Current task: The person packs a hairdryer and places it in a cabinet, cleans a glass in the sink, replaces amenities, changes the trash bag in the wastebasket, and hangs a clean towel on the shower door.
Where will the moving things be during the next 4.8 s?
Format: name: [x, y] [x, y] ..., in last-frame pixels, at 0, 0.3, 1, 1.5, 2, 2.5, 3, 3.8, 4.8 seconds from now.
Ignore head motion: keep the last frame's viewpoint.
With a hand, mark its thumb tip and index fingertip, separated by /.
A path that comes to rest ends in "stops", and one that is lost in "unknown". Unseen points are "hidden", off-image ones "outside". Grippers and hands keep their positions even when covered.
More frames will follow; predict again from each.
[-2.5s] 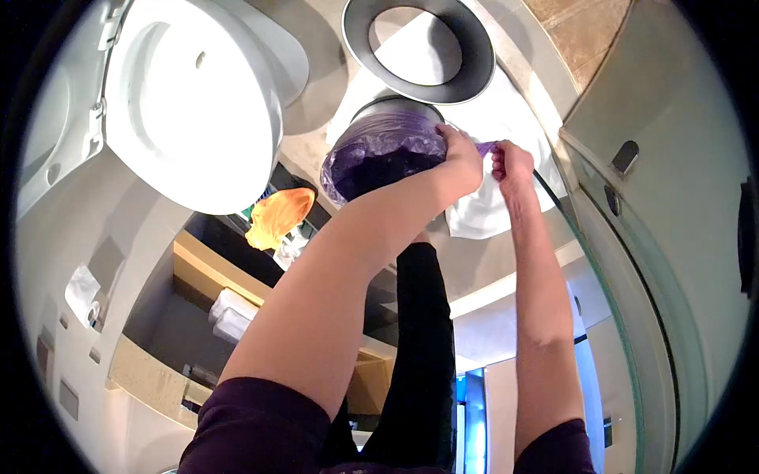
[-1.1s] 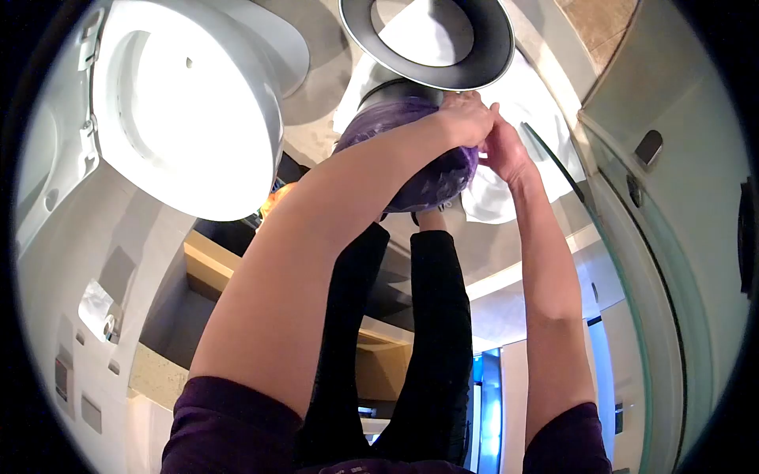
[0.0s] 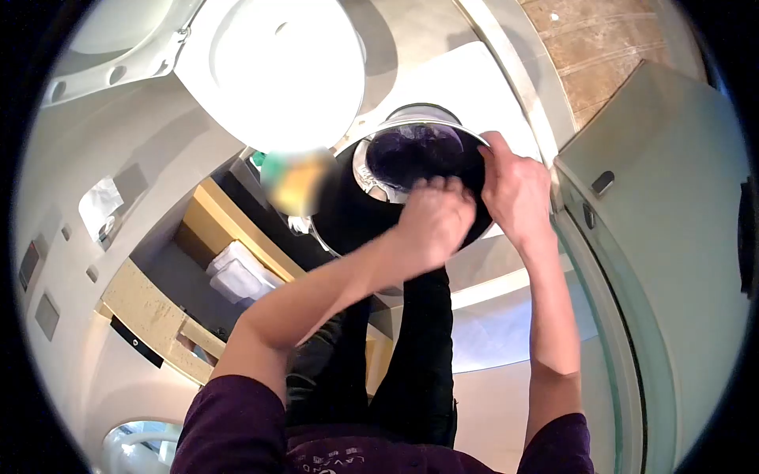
metal wastebasket outer shell: [401, 196] [399, 192] [429, 169] [427, 161] [430, 157] [426, 150] [424, 137] [456, 48] hidden
inner wastebasket bucket: [415, 142] [418, 137] [423, 110] [424, 109] [425, 110] [416, 162] [415, 152] [495, 63] hidden
purple trash bag: [413, 156] [413, 149] [426, 179] [422, 172] [422, 175] [417, 165] [416, 153] [489, 59] hidden
left hand: [456, 212]/[454, 206] [448, 182]/[448, 170] [436, 127]/[435, 120] [438, 170]/[432, 169] [439, 160]/[432, 160] [444, 167]/[435, 160] [446, 164]/[431, 154] [433, 204]/[435, 193] unknown
right hand: [489, 156]/[487, 145] [475, 160]/[475, 153] [499, 188]/[499, 166] [492, 182]/[492, 156] [491, 180]/[492, 156] [479, 161]/[484, 146] [465, 146]/[482, 135] [485, 97]/[478, 97] unknown

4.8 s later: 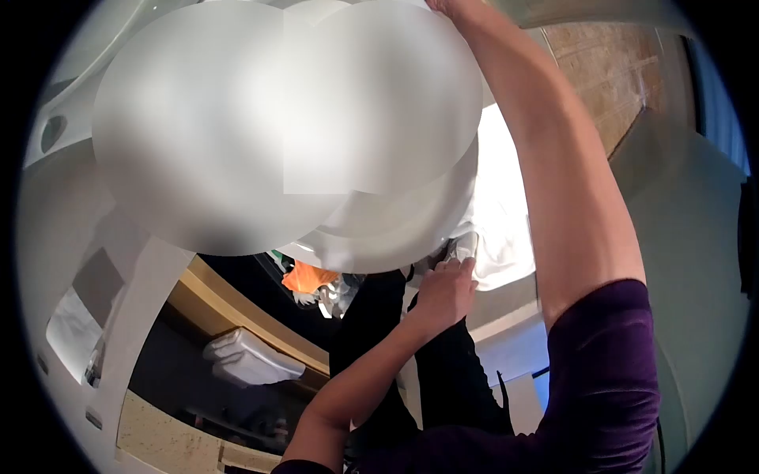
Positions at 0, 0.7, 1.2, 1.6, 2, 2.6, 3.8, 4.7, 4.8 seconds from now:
used white floor towel: [498, 207] [498, 207] [498, 207] [503, 226] [531, 253] [489, 213] [434, 233] [576, 273] [590, 323]

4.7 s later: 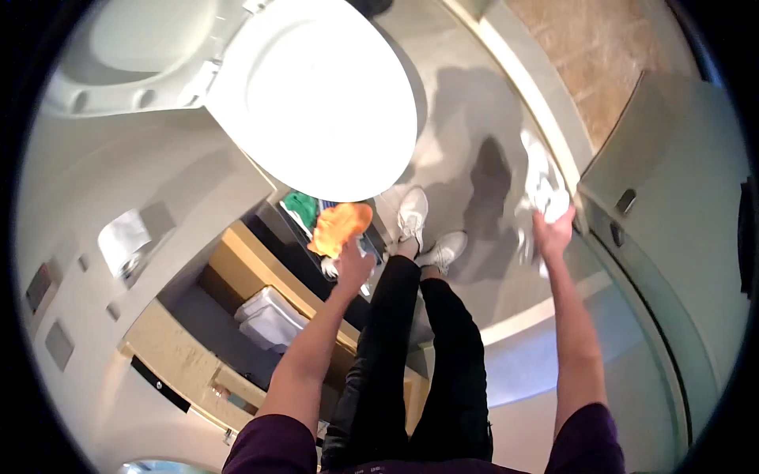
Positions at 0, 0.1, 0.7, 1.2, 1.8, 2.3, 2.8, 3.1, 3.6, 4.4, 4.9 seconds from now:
used white floor towel: [542, 199] [556, 238] [545, 405] [551, 467] outside outside [541, 472] [562, 469] outside outside outside
left hand: [370, 256]/[354, 235] [378, 273]/[369, 256] [370, 332]/[367, 315] [503, 442]/[535, 391] outside outside [545, 470]/[554, 458] [557, 469]/[570, 461] outside outside outside
right hand: [537, 211]/[561, 202] [549, 251]/[572, 242] [529, 403]/[557, 393] [536, 459]/[556, 452] outside outside [534, 470]/[524, 470] [556, 470]/[546, 468] outside outside outside

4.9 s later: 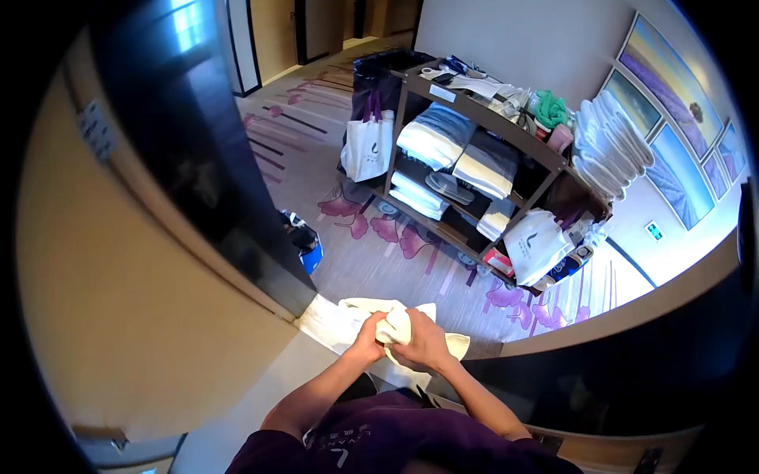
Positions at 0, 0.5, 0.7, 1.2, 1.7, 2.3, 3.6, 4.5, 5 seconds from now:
used white floor towel: [397, 328] [360, 146] [375, 50] [402, 12] [399, 20] [414, 51] [420, 43] stops
clean folded white towel: [434, 134] [434, 134] [434, 134] [434, 134] [434, 134] [434, 134] [435, 132] [452, 116] [451, 175]
left hand: [387, 313]/[399, 312] [342, 152]/[348, 150] [358, 55]/[359, 55] outside outside [429, 51]/[436, 44] [423, 117]/[417, 120] [430, 98]/[433, 102] [453, 152]/[453, 163]
right hand: [395, 343]/[407, 317] [362, 156]/[372, 135] [381, 63]/[385, 48] [418, 45]/[417, 39] [440, 49]/[440, 49] [458, 88]/[459, 87] [457, 128]/[457, 131] [459, 107]/[463, 111] [468, 152]/[471, 157]

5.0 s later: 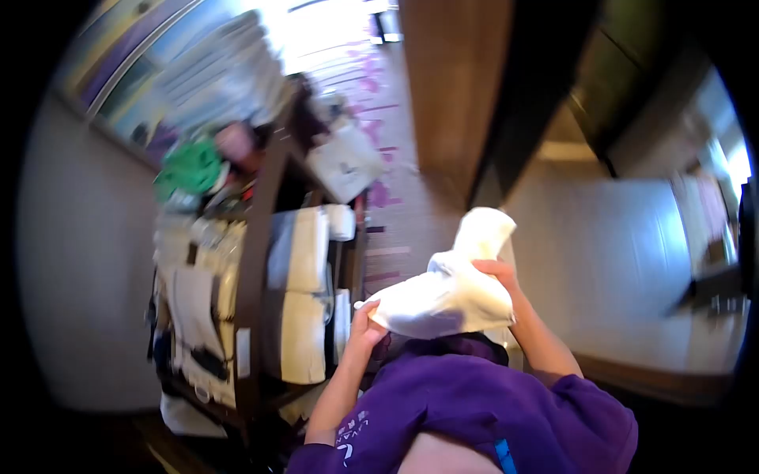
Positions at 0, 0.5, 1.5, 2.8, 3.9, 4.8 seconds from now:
clean folded white towel: [445, 290] [559, 230] [613, 211] [665, 110] [600, 33] [602, 4]
left hand: [379, 305]/[387, 299] [525, 234]/[537, 243] [592, 195]/[592, 205] [665, 114]/[663, 118] [597, 41]/[596, 42] [601, 13]/[601, 15]
right hand: [483, 272]/[463, 269] [576, 220]/[575, 215] [628, 208]/[630, 215] [664, 119]/[662, 120] [607, 49]/[605, 49] [601, 29]/[600, 29]

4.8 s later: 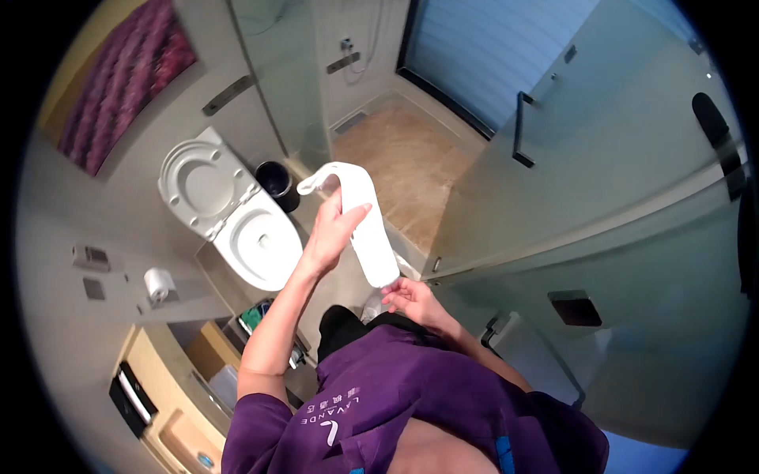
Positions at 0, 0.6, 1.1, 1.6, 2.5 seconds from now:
clean folded white towel: [359, 216] [479, 22] [569, 64] [510, 53] [484, 114]
left hand: [365, 205]/[367, 199] outside [587, 11]/[588, 22] [508, 35]/[514, 36] [311, 217]/[315, 211]
right hand: [390, 297]/[385, 293] [421, 222]/[419, 216] [429, 199]/[429, 195] [417, 215]/[419, 211] [377, 259]/[375, 254]

